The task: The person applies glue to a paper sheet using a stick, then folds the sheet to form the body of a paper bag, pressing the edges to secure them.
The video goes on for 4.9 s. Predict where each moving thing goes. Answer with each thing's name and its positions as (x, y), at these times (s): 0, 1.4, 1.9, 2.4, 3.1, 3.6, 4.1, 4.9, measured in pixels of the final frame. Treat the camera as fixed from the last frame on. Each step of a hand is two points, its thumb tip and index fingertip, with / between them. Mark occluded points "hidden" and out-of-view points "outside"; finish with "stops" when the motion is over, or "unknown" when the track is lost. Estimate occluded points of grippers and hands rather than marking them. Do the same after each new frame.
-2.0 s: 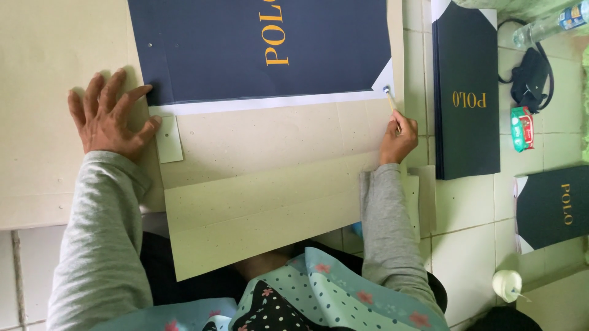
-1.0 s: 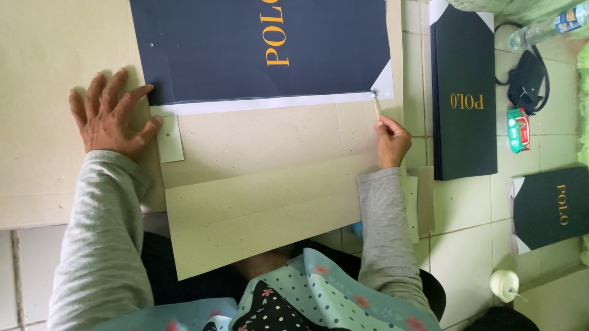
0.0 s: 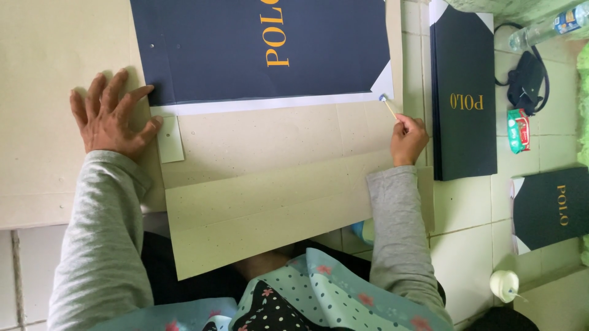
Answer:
navy POLO paper bag sheet: (272, 106) (273, 106) (273, 106) (273, 105) (274, 104) (270, 103) (275, 111) (292, 109)
thin wooden glue stick: (394, 113) (385, 111) (400, 113) (354, 114) (347, 116) (425, 131) (407, 228) (414, 238)
left hand: (157, 124)/(149, 87) (158, 123)/(150, 87) (159, 123)/(151, 88) (158, 121)/(150, 87) (159, 122)/(151, 87) (158, 119)/(151, 85) (158, 117)/(147, 86) (188, 163)/(191, 150)
right hand: (401, 123)/(398, 114) (393, 122)/(389, 114) (405, 122)/(402, 115) (364, 126)/(359, 118) (354, 127)/(350, 119) (429, 144)/(433, 133) (416, 231)/(414, 226) (351, 211)/(352, 195)

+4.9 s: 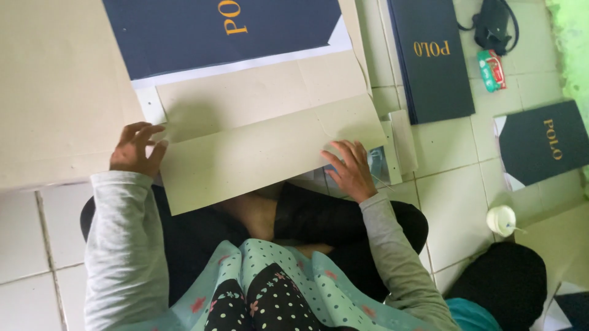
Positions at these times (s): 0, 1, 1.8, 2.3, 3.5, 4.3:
navy POLO paper bag sheet: (247, 78) (251, 36) (266, 48) (268, 54) stops
left hand: (162, 142)/(162, 129) (162, 94)/(141, 80) (245, 141)/(222, 96) (251, 142)/(222, 98) (251, 145)/(225, 100) (250, 151)/(226, 101)
right hand: (325, 169)/(320, 152) (305, 51)/(304, 44) (309, 79)/(314, 80) (306, 75)/(314, 80) (307, 78)/(314, 81) (309, 81)/(315, 82)

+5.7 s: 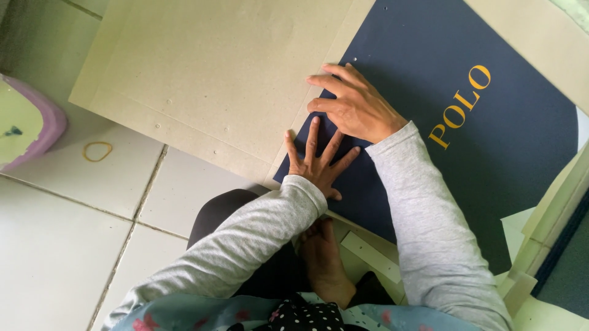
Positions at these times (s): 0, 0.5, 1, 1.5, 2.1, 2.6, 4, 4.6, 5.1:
navy POLO paper bag sheet: (433, 133) (433, 134) (435, 135) (439, 140) (443, 136) (438, 136) (436, 137) (391, 119) (387, 121)
right hand: (329, 102)/(311, 106) (331, 97)/(313, 103) (386, 128)/(382, 119) (441, 188)/(446, 181) (360, 146)/(365, 114) (354, 153)/(360, 115) (353, 154)/(359, 116) (391, 171)/(406, 144) (387, 172)/(399, 147)

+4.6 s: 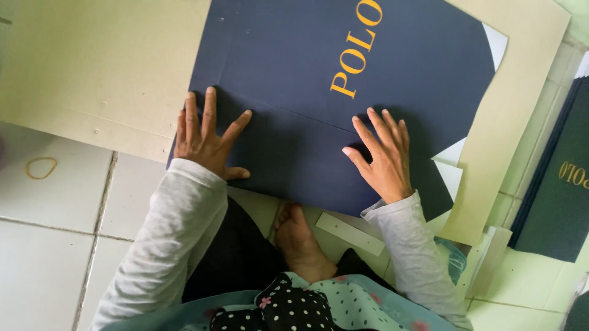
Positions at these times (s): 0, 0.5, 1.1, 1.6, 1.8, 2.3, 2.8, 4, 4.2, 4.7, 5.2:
navy POLO paper bag sheet: (336, 97) (332, 98) (332, 99) (331, 101) (327, 99) (303, 98) (298, 93) (303, 86) stops
left hand: (244, 178)/(249, 114) (264, 177)/(264, 110) (265, 177)/(262, 108) (267, 173)/(262, 106) (258, 172)/(260, 104) (348, 184)/(361, 139) (343, 183)/(359, 137) (348, 177)/(363, 131) (355, 159)/(368, 112) stops
right hand: (345, 149)/(355, 120) (342, 150)/(349, 123) (342, 149)/(350, 120) (287, 147)/(290, 115) (357, 148)/(367, 122) (389, 167)/(412, 142) (387, 168)/(403, 146) (353, 171)/(363, 144) (359, 151)/(369, 124) (422, 191)/(435, 170) (339, 179)/(354, 157)

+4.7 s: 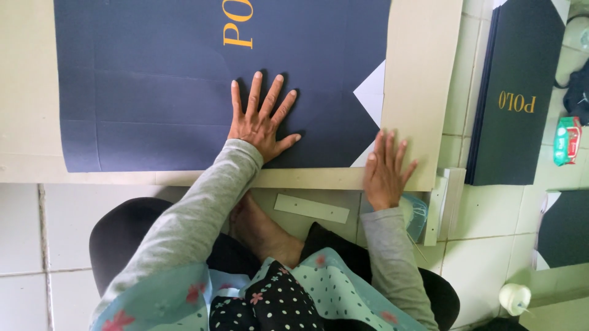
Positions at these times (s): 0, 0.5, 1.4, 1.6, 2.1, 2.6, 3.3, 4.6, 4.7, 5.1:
navy POLO paper bag sheet: (224, 74) (223, 77) (228, 61) (231, 62) (234, 57) (236, 57) (239, 59) (235, 107) (241, 108) (277, 99)
left hand: (298, 138)/(297, 92) (297, 138)/(296, 92) (285, 121)/(287, 87) (286, 122)/(288, 88) (147, 106)/(132, 70) (127, 104)/(110, 68) (128, 112)/(112, 75) (207, 169)/(189, 153) (216, 176)/(197, 158) (244, 169)/(228, 156)
right hand: (371, 155)/(380, 132) (288, 163)/(297, 138) (299, 137)/(302, 110) (298, 121)/(306, 93) (334, 115)/(353, 95) (148, 119)/(136, 84) (372, 162)/(380, 139) (371, 113)/(386, 93) (371, 108)/(387, 91) (425, 77)/(436, 62)

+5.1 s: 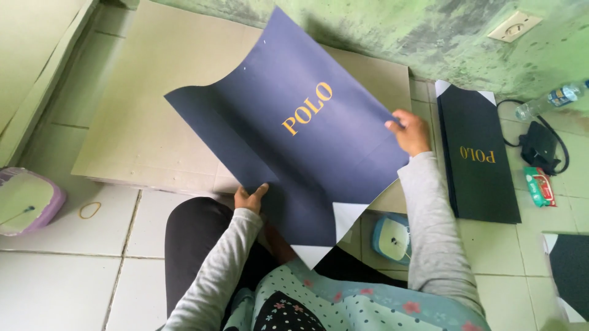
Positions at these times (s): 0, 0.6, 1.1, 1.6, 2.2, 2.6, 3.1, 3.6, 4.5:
navy POLO paper bag sheet: (290, 138) (284, 117) (285, 131) (291, 133) (292, 135) (280, 129) (261, 128) (262, 126) (285, 133)
left hand: (266, 182)/(255, 178) (156, 132)/(181, 123) (200, 153)/(183, 143) (200, 142)/(190, 141) (198, 124)/(198, 125) (198, 130)/(199, 131) (192, 127)/(193, 128) (212, 131)/(196, 92) (204, 114)/(205, 102)
right hand: (386, 123)/(391, 114) (361, 180)/(352, 174) (372, 176)/(383, 170) (384, 171)/(389, 166) (397, 166)/(400, 166) (284, 151)/(285, 120) (237, 143)/(234, 128) (233, 132)/(240, 125) (422, 109)/(423, 112)

